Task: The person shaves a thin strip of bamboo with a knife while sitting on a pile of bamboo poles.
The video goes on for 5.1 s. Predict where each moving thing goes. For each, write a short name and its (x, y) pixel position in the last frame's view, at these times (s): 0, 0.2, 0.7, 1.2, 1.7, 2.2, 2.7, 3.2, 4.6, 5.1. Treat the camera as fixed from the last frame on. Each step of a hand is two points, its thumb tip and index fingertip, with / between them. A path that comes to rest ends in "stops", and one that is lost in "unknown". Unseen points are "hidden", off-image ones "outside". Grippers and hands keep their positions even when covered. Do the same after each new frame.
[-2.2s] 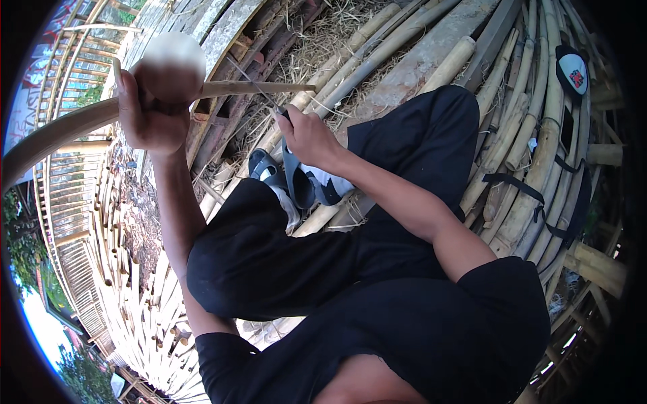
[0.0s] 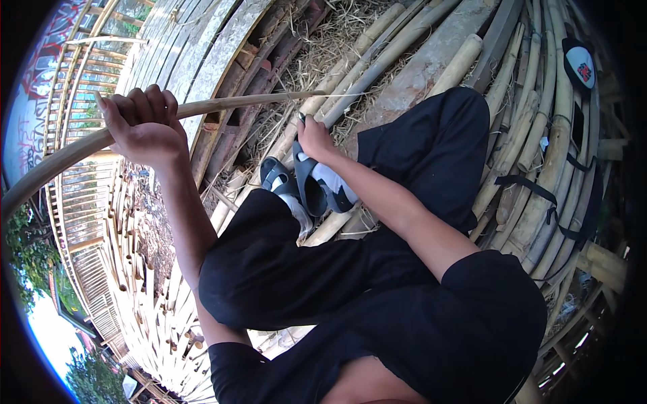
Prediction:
long thin bamboo strip: (152, 119) (149, 126) (150, 124) (151, 117) (148, 119) (147, 120) (150, 125) (156, 124) (156, 131) (152, 139)
knife with dark handle: (295, 107) (262, 109) (268, 114) (307, 113) (322, 122) (293, 100) (301, 112) (275, 103) (284, 104) (266, 109)
left hand: (98, 104)/(130, 124) (99, 106)/(130, 127) (98, 101)/(129, 124) (102, 101)/(133, 123) (108, 93)/(139, 117) (104, 100)/(135, 122) (108, 98)/(139, 125) (109, 108)/(145, 129) (107, 116)/(140, 141) (101, 123)/(134, 148)
right hand: (290, 124)/(300, 124) (275, 127)/(285, 128) (285, 125)/(295, 126) (296, 126)/(304, 129) (314, 136)/(321, 140) (299, 117)/(307, 124) (306, 123)/(313, 131) (291, 118)/(297, 127) (296, 119)/(304, 126) (283, 125)/(294, 130)

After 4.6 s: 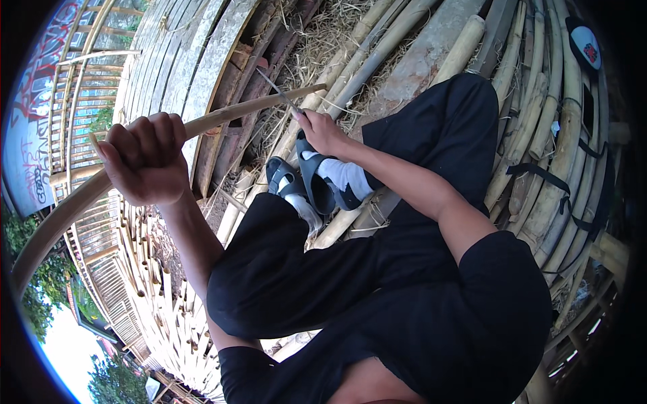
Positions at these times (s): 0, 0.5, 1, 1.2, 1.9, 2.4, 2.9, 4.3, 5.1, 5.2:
long thin bamboo strip: (147, 151) (144, 158) (145, 154) (144, 158) (145, 158) (146, 156) (148, 153) (140, 160) (136, 132) (123, 116)
knife with dark handle: (286, 99) (267, 107) (274, 105) (285, 102) (285, 103) (306, 101) (326, 104) (295, 102) (307, 99) (312, 95)
left hand: (95, 144)/(133, 162) (91, 151)/(128, 170) (89, 149)/(127, 167) (89, 157)/(129, 170) (91, 157)/(131, 174) (94, 146)/(132, 170) (94, 145)/(132, 170) (95, 146)/(126, 174) (99, 96)/(127, 133) (81, 82)/(109, 126)
right hand: (299, 114)/(308, 120) (285, 122)/(297, 126) (293, 119)/(304, 128) (295, 115)/(309, 125) (295, 117)/(312, 129) (307, 116)/(318, 123) (322, 116)/(329, 123) (302, 116)/(311, 124) (316, 113)/(325, 117) (318, 109)/(327, 113)

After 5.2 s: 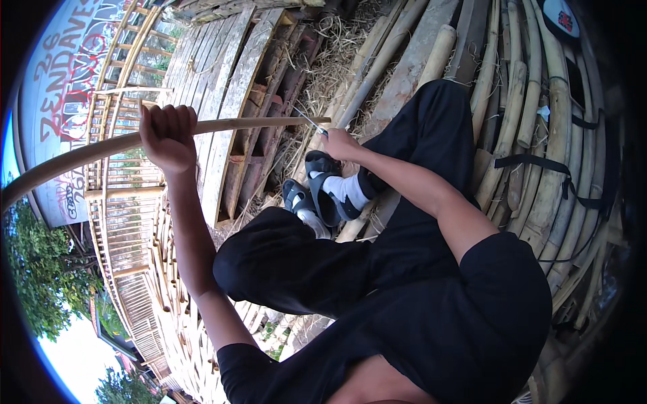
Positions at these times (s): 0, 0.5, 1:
long thin bamboo strip: (167, 132) (109, 153) (118, 129)
knife with dark handle: (315, 124) (346, 61) (333, 76)
left hand: (139, 109)/(157, 137) (41, 137)/(66, 165) (61, 106)/(79, 141)
right hand: (320, 136)/(330, 139) (347, 75)/(359, 85) (336, 88)/(347, 97)

